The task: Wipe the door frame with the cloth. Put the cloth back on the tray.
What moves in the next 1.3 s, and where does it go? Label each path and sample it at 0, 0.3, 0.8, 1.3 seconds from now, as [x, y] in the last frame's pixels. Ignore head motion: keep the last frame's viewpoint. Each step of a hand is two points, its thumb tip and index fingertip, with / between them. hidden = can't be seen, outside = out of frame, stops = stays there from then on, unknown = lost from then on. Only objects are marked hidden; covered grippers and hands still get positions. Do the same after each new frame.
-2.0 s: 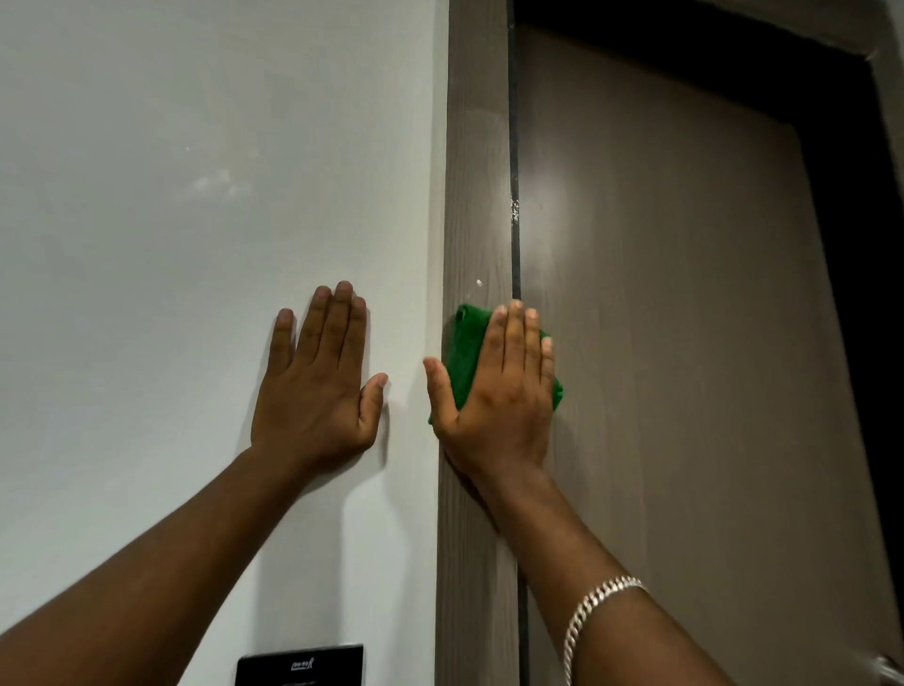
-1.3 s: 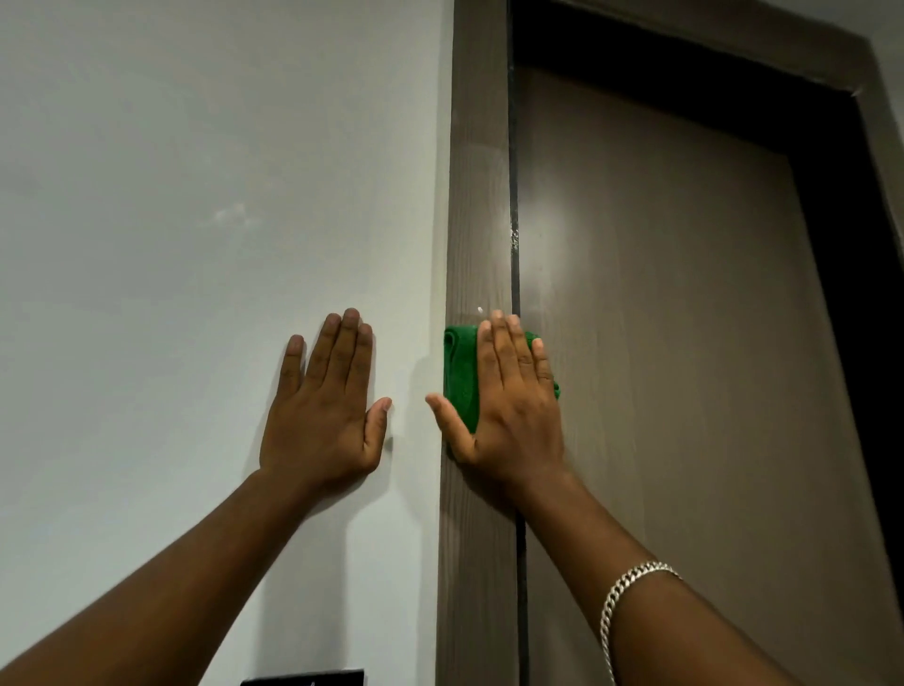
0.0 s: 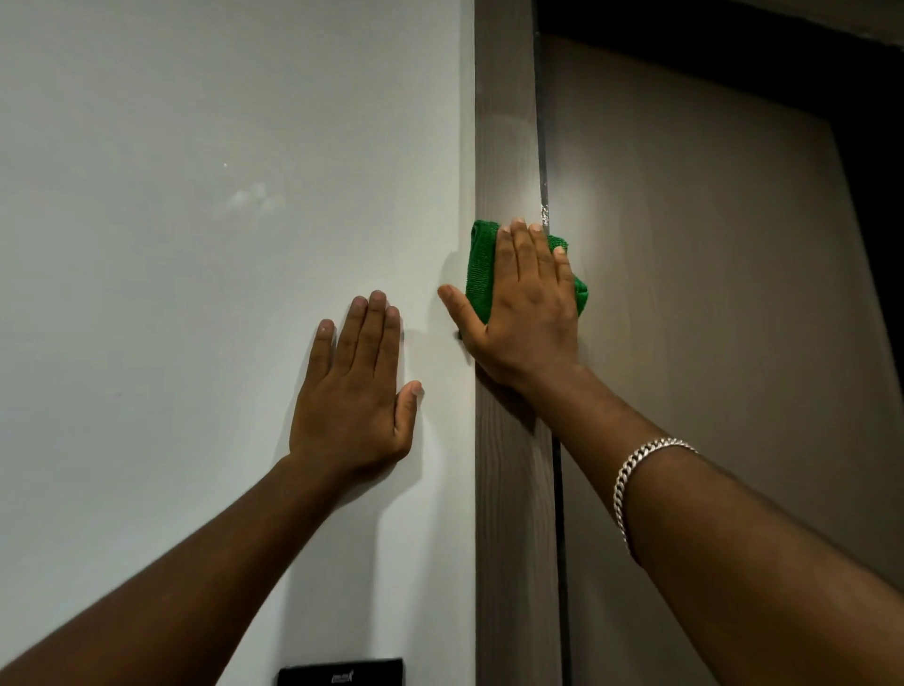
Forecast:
green cloth: [520, 279] [513, 342] [532, 376] outside
left hand: [415, 384]/[389, 309] [469, 350]/[439, 315] [502, 431]/[483, 426] outside
right hand: [451, 292]/[507, 232] [501, 334]/[500, 275] [544, 390]/[573, 355] outside

